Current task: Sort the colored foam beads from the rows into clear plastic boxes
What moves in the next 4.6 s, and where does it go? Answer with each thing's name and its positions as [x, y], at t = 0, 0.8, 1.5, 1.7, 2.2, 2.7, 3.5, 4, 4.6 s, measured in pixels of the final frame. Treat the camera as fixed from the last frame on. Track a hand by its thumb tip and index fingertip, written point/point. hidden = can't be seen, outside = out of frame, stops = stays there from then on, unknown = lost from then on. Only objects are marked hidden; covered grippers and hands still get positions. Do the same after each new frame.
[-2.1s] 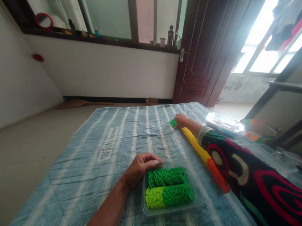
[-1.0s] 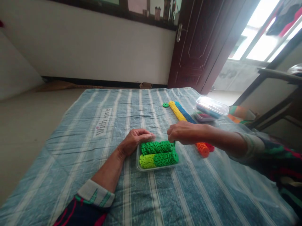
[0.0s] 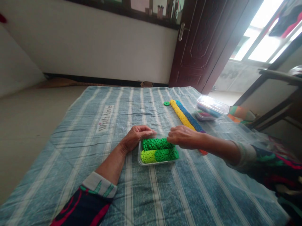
left hand: [154, 133]/[154, 134] [155, 134]/[155, 134] [155, 134]/[155, 134] [156, 134]/[155, 135] [156, 136]/[155, 130] [158, 146]/[164, 130] [158, 145]/[162, 130] [156, 145]/[161, 131] [152, 146]/[158, 132]

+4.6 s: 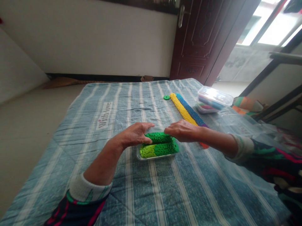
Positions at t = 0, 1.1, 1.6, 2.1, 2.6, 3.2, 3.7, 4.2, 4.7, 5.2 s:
left hand: [151, 141]/[157, 127] [145, 142]/[152, 128] [146, 142]/[151, 128] [145, 139]/[151, 130] [156, 135]/[159, 125] [164, 140]/[165, 134] [165, 141]/[168, 135] [166, 140]/[168, 136] [165, 141]/[165, 139] [166, 141]/[166, 138]
right hand: [173, 133]/[172, 136] [173, 133]/[172, 137] [173, 133]/[173, 137] [174, 135]/[172, 138] [174, 134]/[170, 137] [170, 136]/[168, 133] [169, 137]/[163, 125] unknown

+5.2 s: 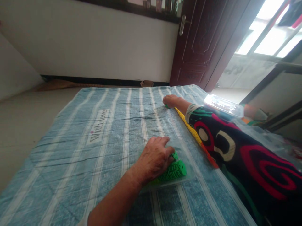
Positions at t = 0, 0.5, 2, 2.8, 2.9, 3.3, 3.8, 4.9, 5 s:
green flower-shaped disc bead: [168, 106] [169, 107] [177, 150] [180, 156] [180, 156] [180, 156] hidden hidden hidden
left hand: [172, 159]/[171, 154] [173, 159]/[172, 154] [171, 157]/[173, 148] [164, 154]/[166, 153] [165, 155]/[166, 154] [163, 157]/[164, 154] stops
right hand: [169, 105]/[166, 105] [171, 106]/[168, 106] [179, 150]/[175, 149] [187, 155]/[183, 154] [189, 158]/[186, 158] [186, 167]/[190, 169] [183, 168]/[186, 171] [183, 157]/[184, 157] [184, 159]/[185, 159]

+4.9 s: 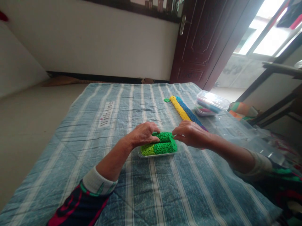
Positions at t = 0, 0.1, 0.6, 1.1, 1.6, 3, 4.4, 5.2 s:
green flower-shaped disc bead: [167, 100] [167, 100] [167, 100] [167, 100] [167, 100] [167, 100] [175, 142] [175, 144]
left hand: [157, 140]/[157, 138] [157, 140]/[158, 138] [156, 139]/[158, 136] [168, 138]/[170, 135] [154, 131]/[156, 129] [138, 132]/[141, 133] [143, 132]/[144, 137] [143, 132]/[144, 137]
right hand: [174, 138]/[175, 139] [174, 139]/[176, 140] [183, 159]/[184, 164] [188, 154]/[186, 158] [190, 153]/[187, 157] [167, 99]/[162, 99] [181, 138]/[173, 146] [176, 149]/[176, 147]

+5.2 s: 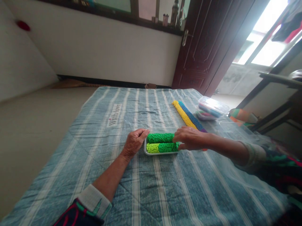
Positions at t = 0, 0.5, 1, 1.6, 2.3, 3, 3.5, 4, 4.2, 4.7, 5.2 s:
right hand: [179, 149]/[179, 146] [180, 145]/[181, 146] [182, 137]/[185, 142] [177, 136]/[179, 140] [180, 146]/[178, 145] [179, 148]/[178, 145] [177, 143]/[178, 143] [173, 141]/[175, 139] [174, 138]/[175, 139] [175, 138]/[174, 139] [174, 138]/[177, 139]

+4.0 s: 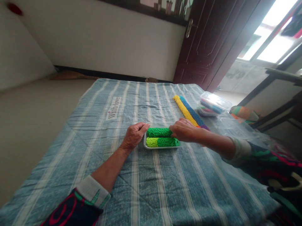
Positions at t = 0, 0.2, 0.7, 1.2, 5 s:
right hand: [172, 135]/[174, 134] [173, 133]/[175, 134] [175, 133]/[174, 134] [174, 133]/[177, 134] outside

